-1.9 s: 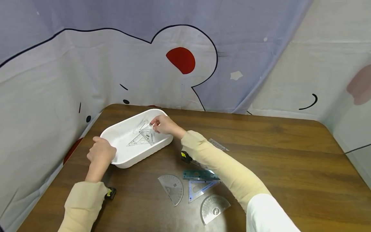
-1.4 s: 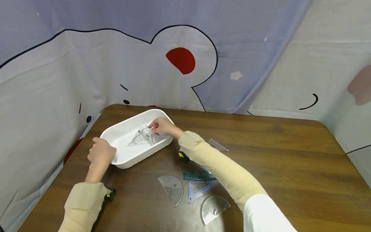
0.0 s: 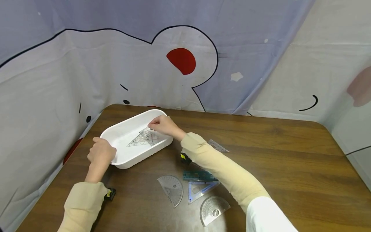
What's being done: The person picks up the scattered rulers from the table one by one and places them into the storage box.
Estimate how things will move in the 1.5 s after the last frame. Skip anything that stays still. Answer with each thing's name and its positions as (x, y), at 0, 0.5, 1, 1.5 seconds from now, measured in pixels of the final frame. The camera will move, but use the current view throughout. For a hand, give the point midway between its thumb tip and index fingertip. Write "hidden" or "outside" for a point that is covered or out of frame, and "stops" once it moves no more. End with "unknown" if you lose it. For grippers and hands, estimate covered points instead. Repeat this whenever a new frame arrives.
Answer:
right hand: (148, 126) (151, 125) (157, 126) unknown

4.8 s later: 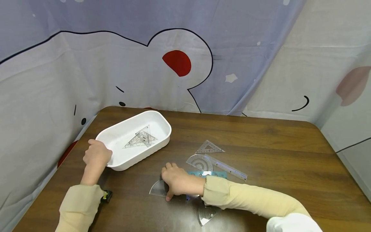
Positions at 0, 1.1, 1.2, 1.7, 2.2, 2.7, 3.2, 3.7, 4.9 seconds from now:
clear semicircular protractor: (165, 188) (167, 187) (167, 187) (167, 188) (162, 184) (156, 175) (152, 161) (148, 147) (138, 140)
right hand: (165, 187) (165, 183) (165, 183) (164, 181) (160, 175) (156, 165) (153, 154) (147, 140) (141, 133)

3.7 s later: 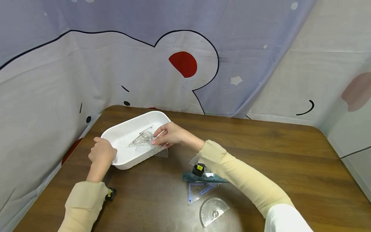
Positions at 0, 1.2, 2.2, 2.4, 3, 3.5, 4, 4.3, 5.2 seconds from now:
clear semicircular protractor: (153, 146) (142, 139) (145, 142) stops
right hand: (152, 140) (145, 133) (148, 138) (147, 138) (145, 135) (146, 138) (155, 137) (166, 138) (196, 160)

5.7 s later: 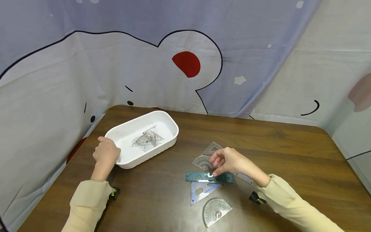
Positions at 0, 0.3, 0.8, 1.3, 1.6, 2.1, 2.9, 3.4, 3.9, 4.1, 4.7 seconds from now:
teal straight ruler: (209, 178) (209, 178) (210, 177) (210, 177) (210, 178) (211, 177) (211, 168) (197, 154) (179, 138) (171, 132) hidden
right hand: (210, 168) (216, 173) (219, 176) (219, 177) (220, 177) (220, 175) (219, 168) (207, 155) (190, 140) (182, 134) unknown

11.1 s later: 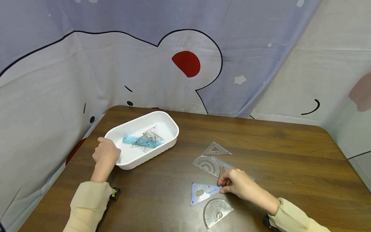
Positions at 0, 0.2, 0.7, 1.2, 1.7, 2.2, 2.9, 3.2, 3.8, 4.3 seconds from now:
blue-edged triangle ruler: (203, 191) (203, 193) (203, 189) (203, 190) (201, 190) (201, 189) (203, 188) (202, 183) (181, 155) (159, 138)
right hand: (216, 187) (216, 187) (215, 186) (201, 186) (194, 187) (195, 187) (196, 181) (195, 173) (178, 145) (161, 126)

